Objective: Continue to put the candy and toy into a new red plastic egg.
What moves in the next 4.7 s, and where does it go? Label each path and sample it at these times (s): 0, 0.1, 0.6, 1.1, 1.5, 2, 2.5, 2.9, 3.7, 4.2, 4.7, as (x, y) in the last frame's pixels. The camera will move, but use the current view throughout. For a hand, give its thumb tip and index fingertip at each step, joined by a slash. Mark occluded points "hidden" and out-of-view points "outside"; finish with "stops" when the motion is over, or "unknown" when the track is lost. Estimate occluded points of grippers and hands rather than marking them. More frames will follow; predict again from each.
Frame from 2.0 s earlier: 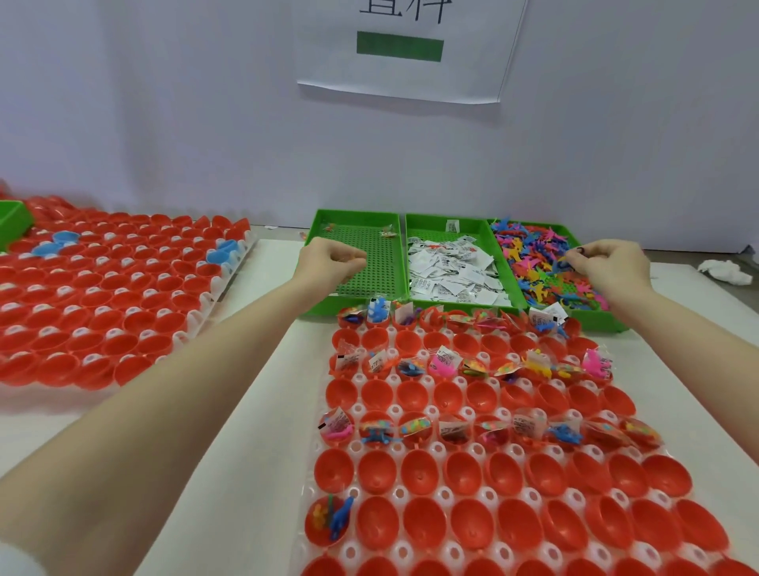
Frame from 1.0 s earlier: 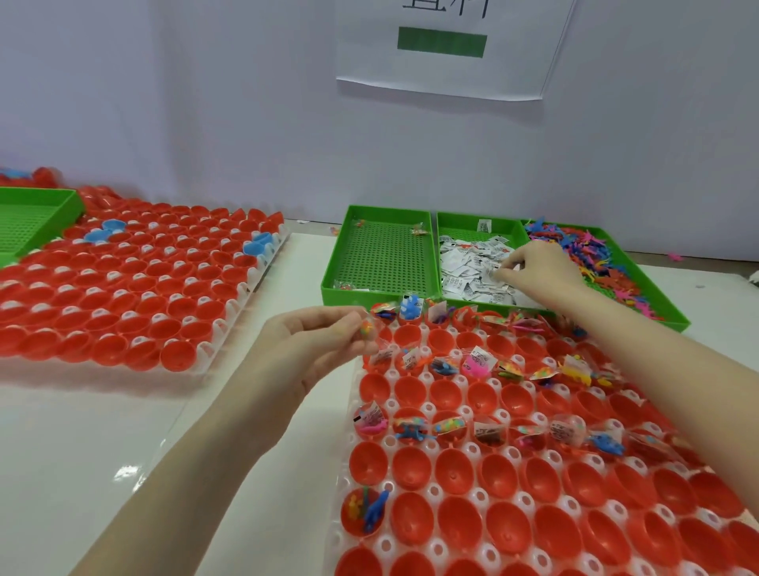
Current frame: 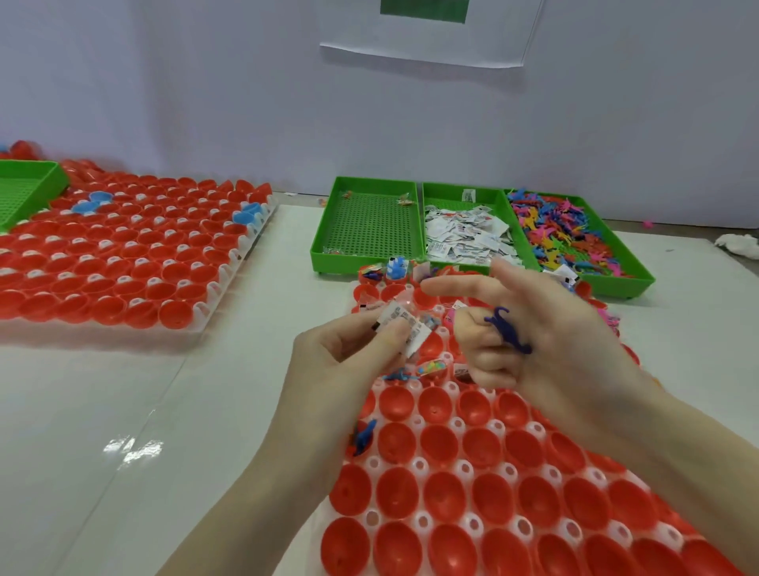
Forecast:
dark blue toy dinosaur: (508, 330) (503, 338) (471, 330) (454, 368) (403, 388) (394, 436) (400, 441) (400, 437) (404, 445) stops
small white printed sachet: (404, 329) (424, 344) (429, 354) (429, 362) (399, 373) hidden hidden hidden (399, 435) stops
blue toy dinosaur: (364, 436) (364, 436) (364, 436) (364, 436) (364, 436) (372, 425) (370, 439) (361, 449) stops
left hand: (420, 320)/(437, 319) (439, 335)/(453, 346) (456, 352)/(479, 333) (456, 369)/(466, 380) (412, 407)/(412, 403) (390, 441)/(378, 431) (375, 452)/(387, 431) (361, 438)/(368, 450) (311, 250)/(333, 237) (403, 251)/(377, 230) (380, 245)/(399, 244)
right hand: (477, 261)/(405, 295) (494, 280)/(409, 283) (442, 371)/(436, 281) (448, 362)/(420, 310) (411, 379)/(371, 354) (395, 435)/(378, 431) (404, 434)/(372, 439) (392, 431)/(371, 430) (546, 233)/(551, 237) (581, 257)/(602, 247) (561, 254)/(575, 256)

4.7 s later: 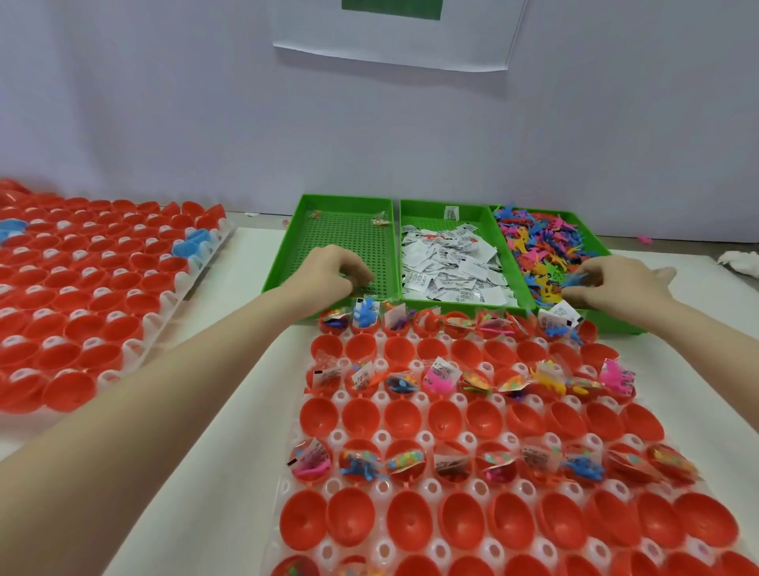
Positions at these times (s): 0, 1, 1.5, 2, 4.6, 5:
blue toy animal: (575, 280) hidden hidden (470, 503) hidden outside
clear candy packet: hidden (315, 261) (294, 309) hidden hidden (417, 567)
small white printed sachet: hidden hidden (440, 258) (376, 393) hidden outside
left hand: (349, 277)/(372, 274) (308, 222)/(318, 234) (293, 309)/(310, 303) (353, 403)/(393, 412) (347, 256)/(345, 252) (387, 289)/(373, 266)
right hand: (557, 282)/(573, 284) (416, 272)/(425, 272) (431, 251)/(442, 266) (359, 418)/(385, 434) unknown

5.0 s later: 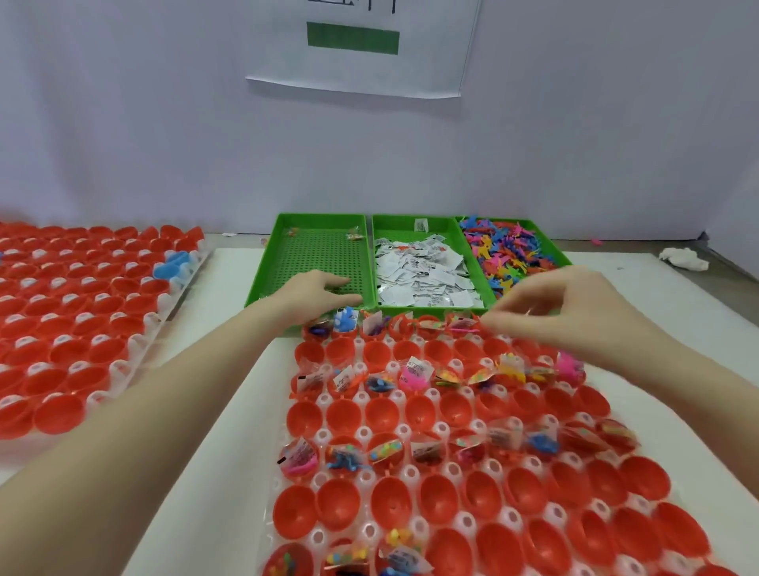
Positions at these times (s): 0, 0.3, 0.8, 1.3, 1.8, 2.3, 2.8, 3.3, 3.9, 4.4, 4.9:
yellow toy animal: hidden hidden hidden hidden hidden (526, 286) (508, 267) (484, 242) (454, 285) (495, 385) (498, 425)
clear candy packet: hidden hidden hidden hidden (312, 268) (305, 269) (299, 266) (344, 284) hidden hidden hidden
small white printed sachet: hidden hidden hidden hidden hidden hidden hidden (447, 255) (392, 315) (435, 425) (467, 434)
left hand: (364, 298)/(350, 278) (375, 289)/(370, 277) (342, 308)/(349, 300) (355, 308)/(346, 312) (299, 260)/(309, 256) (298, 258)/(295, 247) (297, 253)/(302, 255) (338, 271)/(346, 271) (403, 321)/(426, 305) (440, 423)/(429, 397) (503, 461)/(494, 383)
right hand: (476, 355)/(484, 359) (516, 285)/(532, 263) (511, 301)/(526, 298) (536, 269)/(527, 266) (555, 261)/(540, 263) (518, 299)/(526, 295) (452, 281)/(465, 285) (439, 242)/(448, 251) (387, 276)/(388, 291) (432, 349)/(413, 288) (481, 431)/(453, 299)

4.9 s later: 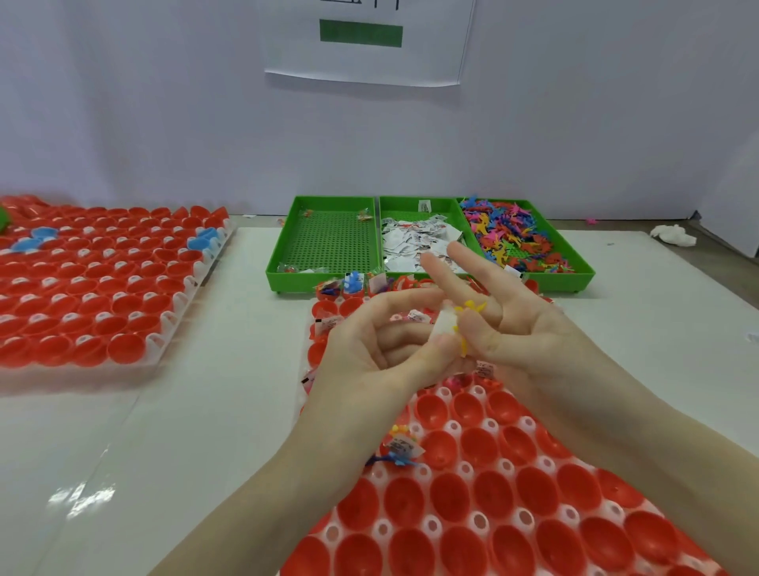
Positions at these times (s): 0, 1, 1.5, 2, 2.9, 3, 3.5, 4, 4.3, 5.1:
yellow toy animal: (467, 321) (442, 449) (434, 438) hidden hidden hidden hidden (454, 449) stops
small white printed sachet: (445, 328) (446, 435) hidden hidden hidden hidden hidden (444, 445) stops
orange-red toy animal: hidden hidden hidden hidden hidden hidden (488, 221) (453, 314) (422, 305) (361, 288)
clear candy packet: hidden hidden hidden hidden hidden (307, 234) (373, 259) (455, 304) (422, 295) (357, 279)
left hand: (468, 338)/(466, 293) (439, 406)/(437, 386) (385, 319)/(388, 332) (344, 262)/(332, 271) (320, 237)/(318, 240) (317, 222)/(315, 225) (369, 251)/(383, 250) (459, 312)/(486, 296) (460, 307)/(481, 296) (351, 272)/(377, 278)
right hand: (453, 321)/(438, 236) (433, 417)/(395, 386) (416, 442)/(386, 395) (458, 297)/(458, 297) (510, 239)/(513, 229) (511, 227)/(524, 214) (485, 206)/(477, 202) (458, 331)/(445, 304) (433, 327)/(435, 298) (438, 274)/(440, 270)

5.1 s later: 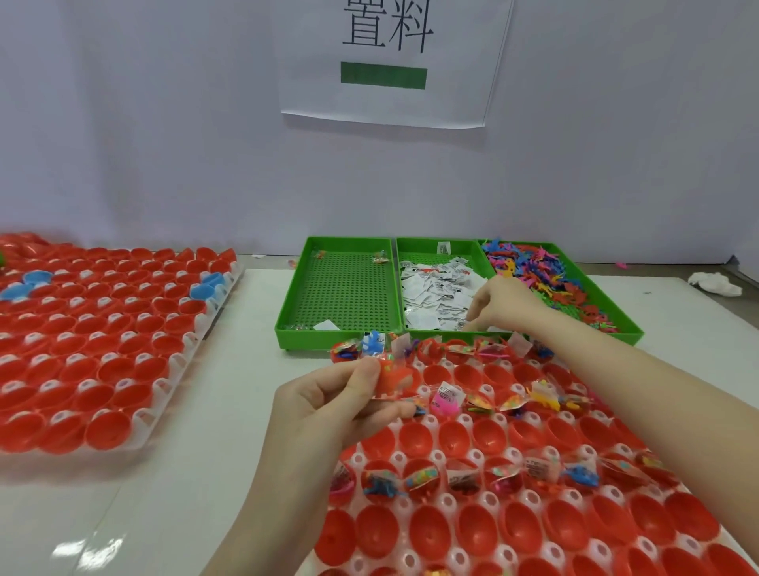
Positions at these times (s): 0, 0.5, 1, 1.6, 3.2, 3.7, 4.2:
small white printed sachet: hidden (479, 290) (528, 440) (564, 567) hidden hidden hidden
left hand: (383, 360)/(412, 364) (397, 367)/(423, 377) (521, 425)/(563, 425) (492, 442)/(500, 472) (372, 340)/(376, 353) (355, 312)/(340, 297) (364, 301)/(351, 281)
right hand: (464, 328)/(466, 323) (466, 303)/(472, 284) (502, 455)/(498, 400) (539, 575)/(541, 560) unknown

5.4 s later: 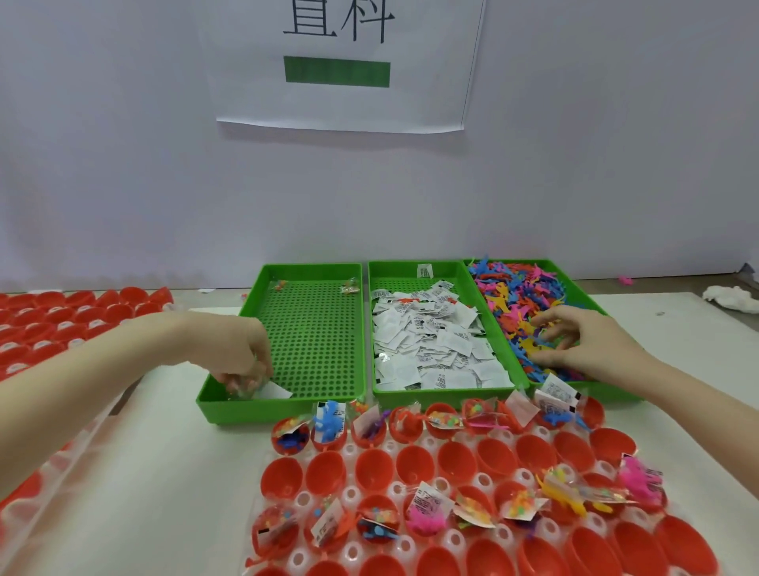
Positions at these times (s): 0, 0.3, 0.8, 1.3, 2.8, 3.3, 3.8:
light blue toy animal: hidden (568, 320) hidden hidden (583, 454) (660, 546) hidden
clear candy packet: (243, 386) (276, 317) (289, 363) (323, 356) hidden hidden hidden
small white printed sachet: hidden hidden hidden (462, 332) (473, 420) outside hidden
left hand: (265, 367)/(276, 381) (288, 285)/(295, 298) (285, 363)/(298, 344) (338, 352)/(342, 340) (498, 449)/(510, 404) outside unknown
right hand: (524, 360)/(524, 329) (545, 325)/(540, 300) (554, 321)/(555, 307) (454, 330)/(453, 322) (463, 430)/(471, 403) unknown

